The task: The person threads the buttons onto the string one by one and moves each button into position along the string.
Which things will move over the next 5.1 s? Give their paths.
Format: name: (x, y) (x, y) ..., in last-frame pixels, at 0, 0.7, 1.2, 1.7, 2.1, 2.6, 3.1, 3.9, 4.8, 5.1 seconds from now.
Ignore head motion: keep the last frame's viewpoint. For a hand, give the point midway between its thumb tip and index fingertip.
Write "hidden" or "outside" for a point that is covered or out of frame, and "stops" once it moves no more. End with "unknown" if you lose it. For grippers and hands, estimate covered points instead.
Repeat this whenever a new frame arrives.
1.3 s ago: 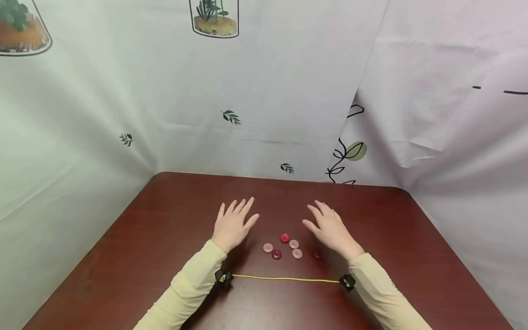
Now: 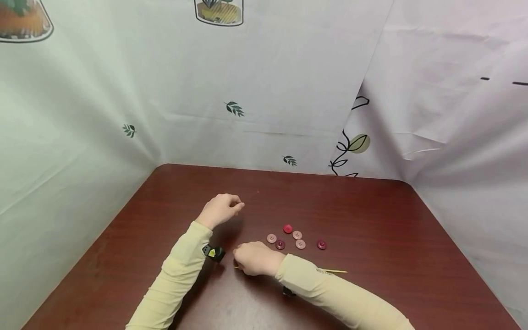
yellow string: (326, 270) (285, 269) (285, 265) (293, 265) (295, 264) (294, 264) (299, 261) stops
pale pink button: (271, 238) (271, 238) (271, 238) (271, 238) (272, 240) (269, 236) (272, 220) (278, 217) stops
left hand: (238, 209) (238, 211) (243, 217) (267, 238) (268, 243) (266, 237) (270, 224) (276, 221) (277, 222) (278, 225)
right hand: (238, 270) (243, 249) (261, 241) (279, 231) (281, 232) (282, 232) (286, 225) (281, 221) stops

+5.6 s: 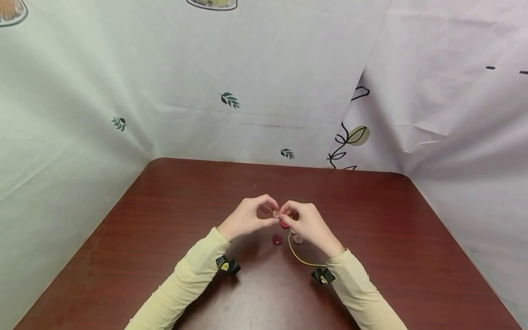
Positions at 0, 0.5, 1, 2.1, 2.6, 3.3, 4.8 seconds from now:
yellow string: (297, 258) (297, 258) (297, 258) (298, 258) (300, 257) (304, 253) (308, 245)
left hand: (275, 218) (273, 217) (275, 219) (275, 214) (268, 209) (264, 209) (257, 205)

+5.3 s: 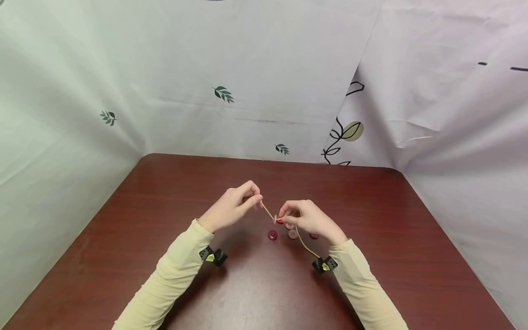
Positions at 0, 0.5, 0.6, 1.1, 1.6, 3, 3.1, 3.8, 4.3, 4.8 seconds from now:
yellow string: (299, 236) (280, 218) (278, 217) (271, 212) (259, 200) (257, 190) (260, 190) (272, 194) (266, 194) (272, 217)
pale pink button: (275, 219) (269, 217) (267, 216) (265, 210) (265, 204) (285, 217) (286, 215) (288, 222) (282, 221) (296, 226)
left hand: (256, 201) (243, 188) (242, 186) (228, 183) (221, 171) (215, 169) (220, 173) (246, 202) (242, 198) (247, 194)
right hand: (277, 222) (280, 222) (281, 222) (282, 222) (280, 227) (291, 224) (291, 223) (288, 228) (283, 228) (288, 224)

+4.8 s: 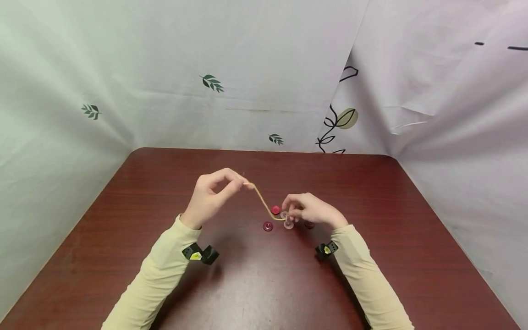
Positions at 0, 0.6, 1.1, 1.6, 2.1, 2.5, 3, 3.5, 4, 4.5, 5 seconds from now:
yellow string: (266, 209) (274, 214) (278, 216) (278, 223) (281, 227) (282, 228) (283, 231) (284, 230) (281, 230) (278, 233) (283, 232)
pale pink button: (290, 217) (308, 217) (319, 219) (320, 225) (322, 227) stops
left hand: (239, 187) (228, 195) (218, 213) (216, 222) (220, 229) (224, 230) (227, 232) (232, 221) (252, 209) (260, 216) (263, 214)
right hand: (283, 215) (307, 211) (323, 217) (328, 222) (331, 228) (332, 228) (331, 221) (322, 212) (272, 204) (258, 216) (265, 214)

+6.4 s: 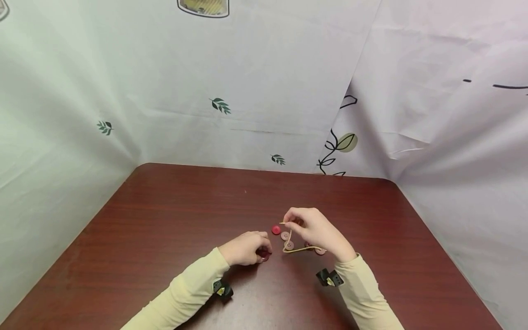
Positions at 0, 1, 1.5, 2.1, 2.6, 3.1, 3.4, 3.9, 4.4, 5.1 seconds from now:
dark maroon button: (266, 250) (267, 248) (275, 229) stops
left hand: (262, 261) (265, 254) (273, 233) (274, 227) (274, 226) (275, 227) (275, 228) stops

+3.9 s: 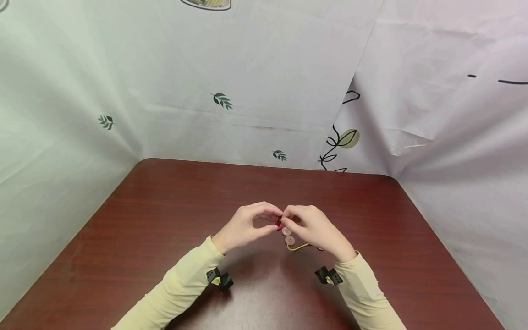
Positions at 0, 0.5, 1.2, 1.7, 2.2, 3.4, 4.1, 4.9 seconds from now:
left hand: (277, 224) (277, 224) (275, 226) (275, 228) (273, 225) (271, 221) (270, 217) (267, 213)

